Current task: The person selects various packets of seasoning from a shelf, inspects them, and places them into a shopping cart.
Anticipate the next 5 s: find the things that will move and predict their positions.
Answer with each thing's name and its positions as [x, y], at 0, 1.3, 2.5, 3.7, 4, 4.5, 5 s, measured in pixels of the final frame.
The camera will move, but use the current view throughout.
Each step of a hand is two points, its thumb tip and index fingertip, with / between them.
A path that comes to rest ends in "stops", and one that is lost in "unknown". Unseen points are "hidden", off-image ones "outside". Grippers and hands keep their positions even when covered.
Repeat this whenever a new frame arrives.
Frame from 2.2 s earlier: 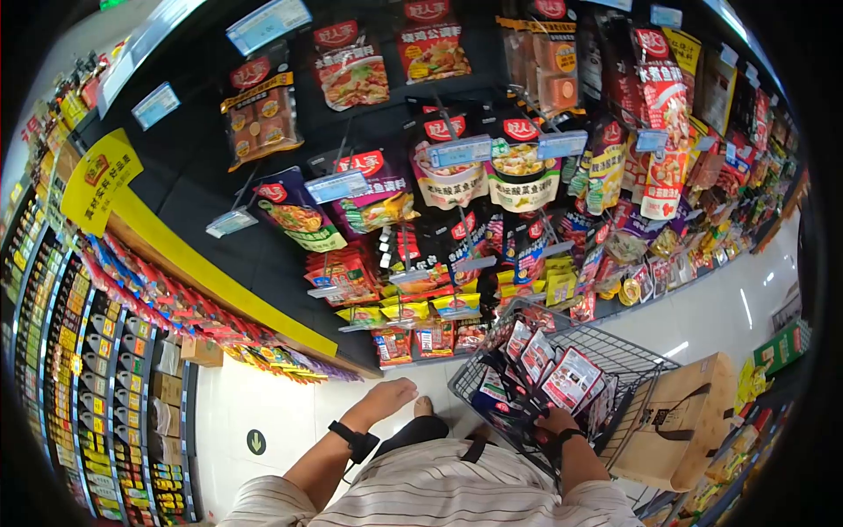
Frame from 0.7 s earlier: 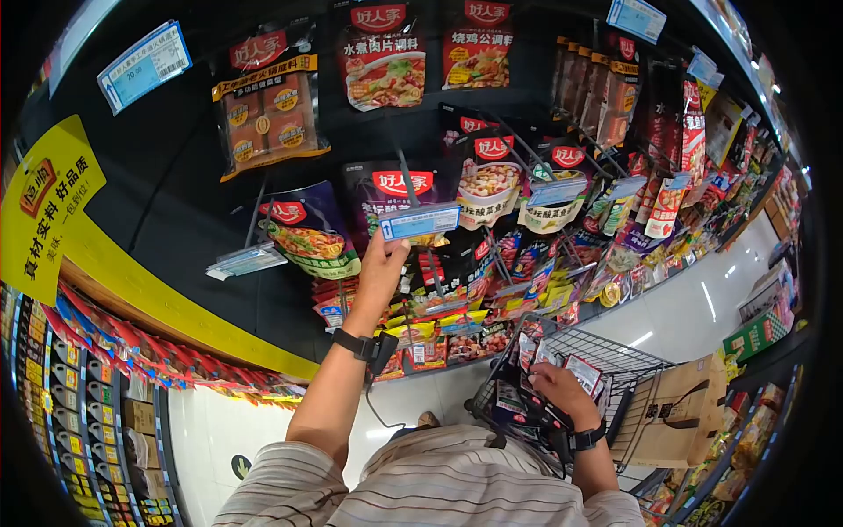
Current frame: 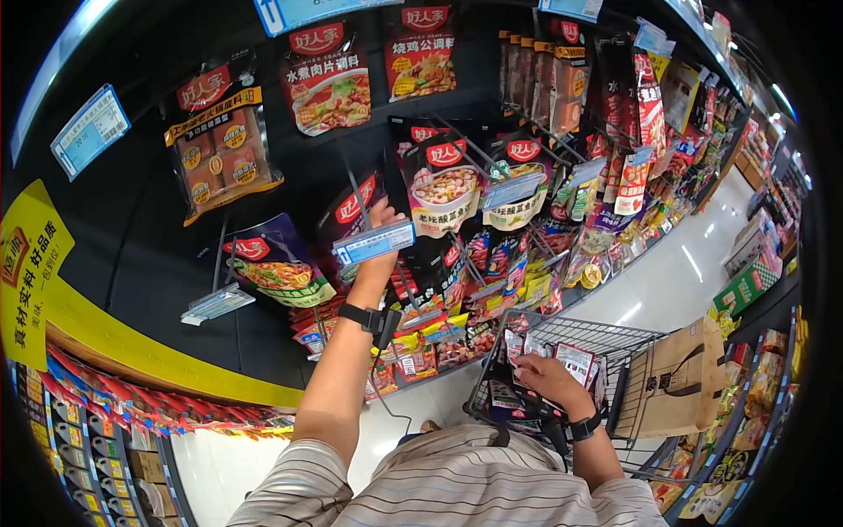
purple and cream pickled fish seasoning pouch: [443, 187] [456, 230] [485, 266] [544, 364] [541, 356] [543, 358] [540, 363]
left hand: [405, 219]/[386, 199] [429, 207]/[434, 203] [452, 235]/[459, 230] [537, 342]/[538, 335] [480, 359]/[480, 355] [489, 253]/[483, 246] [509, 175]/[493, 174]
right hand: [518, 373]/[517, 364] [534, 302]/[528, 290] [555, 261]/[542, 272] [587, 354]/[586, 353] [563, 359]/[561, 357] [539, 373]/[538, 372] [587, 369]/[581, 367]

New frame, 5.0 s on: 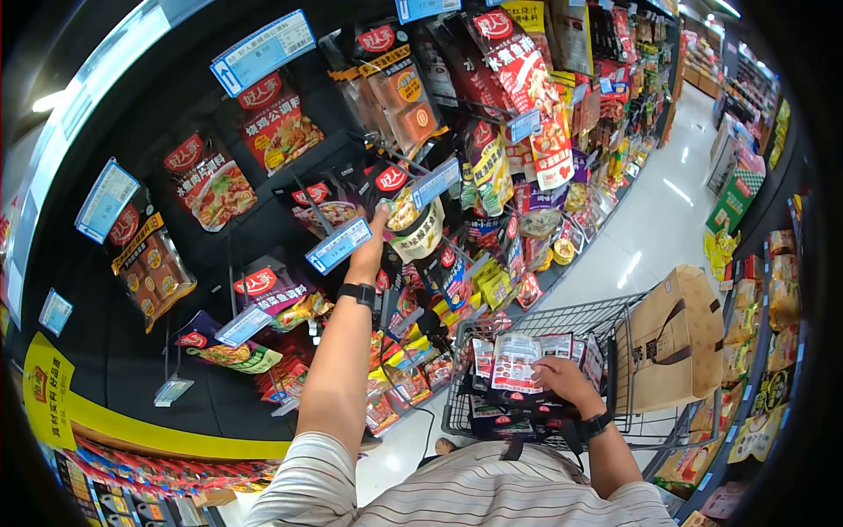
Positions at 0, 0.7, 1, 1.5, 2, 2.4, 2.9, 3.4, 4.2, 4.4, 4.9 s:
purple and green pickled fish seasoning pouch: [407, 211] [444, 246] [458, 253] [515, 342] [552, 355] [550, 369] stops
left hand: [384, 207]/[377, 209] [399, 227]/[406, 221] [413, 231]/[421, 227] [505, 318]/[511, 318] [517, 359]/[516, 352] [478, 306]/[485, 301] [311, 93]/[320, 93] [341, 71]/[341, 72] [382, 70]/[352, 63] [396, 78]/[378, 57] [378, 74]/[345, 70]
right hand: [537, 370]/[533, 368] [531, 330]/[524, 328] [541, 309]/[532, 304] [566, 312]/[566, 298] [567, 377]/[567, 379] [557, 368]/[557, 370] [526, 180]/[515, 183] [440, 60]/[444, 73] [401, 32]/[395, 55] [408, 32]/[391, 55] [397, 28]/[375, 49]

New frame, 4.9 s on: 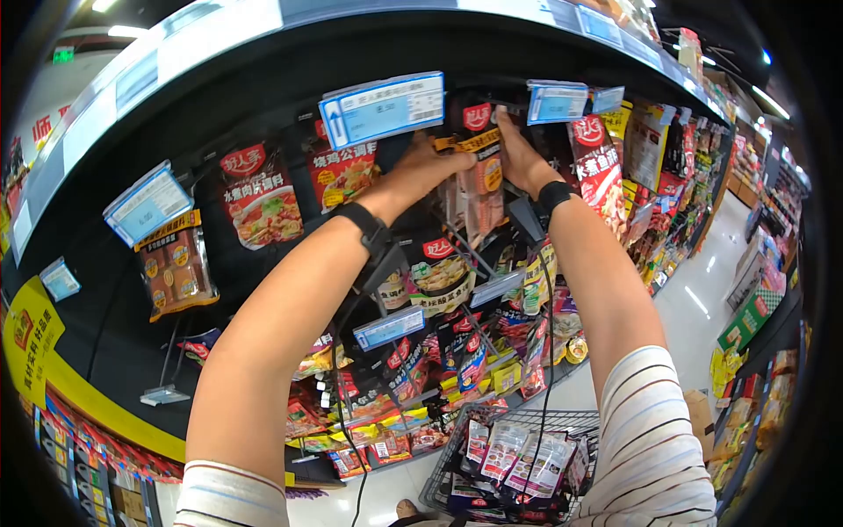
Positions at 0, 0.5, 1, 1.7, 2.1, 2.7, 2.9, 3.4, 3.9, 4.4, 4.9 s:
bunch of black and orange hot pot base packets: [478, 171] [489, 174] [501, 177] [525, 178] [537, 187] [539, 189] [542, 188] [550, 195] [599, 215] [653, 316] [585, 458]
left hand: [476, 158]/[437, 136] [505, 156]/[463, 137] [508, 160]/[493, 153] [530, 159]/[513, 160] [536, 166]/[507, 158] [535, 165]/[511, 161] [543, 167]/[509, 157] [563, 185]/[530, 150] [622, 232]/[582, 167] [683, 367]/[676, 296] [592, 460]/[593, 437]
right hand: [499, 107]/[468, 120] [504, 106]/[480, 124] [510, 110]/[485, 124] [531, 104]/[520, 114] [542, 106]/[530, 108] [546, 104]/[533, 102] [551, 102]/[537, 98] [571, 107]/[555, 103] [639, 136]/[621, 131] [719, 240]/[696, 229] [634, 424]/[621, 420]

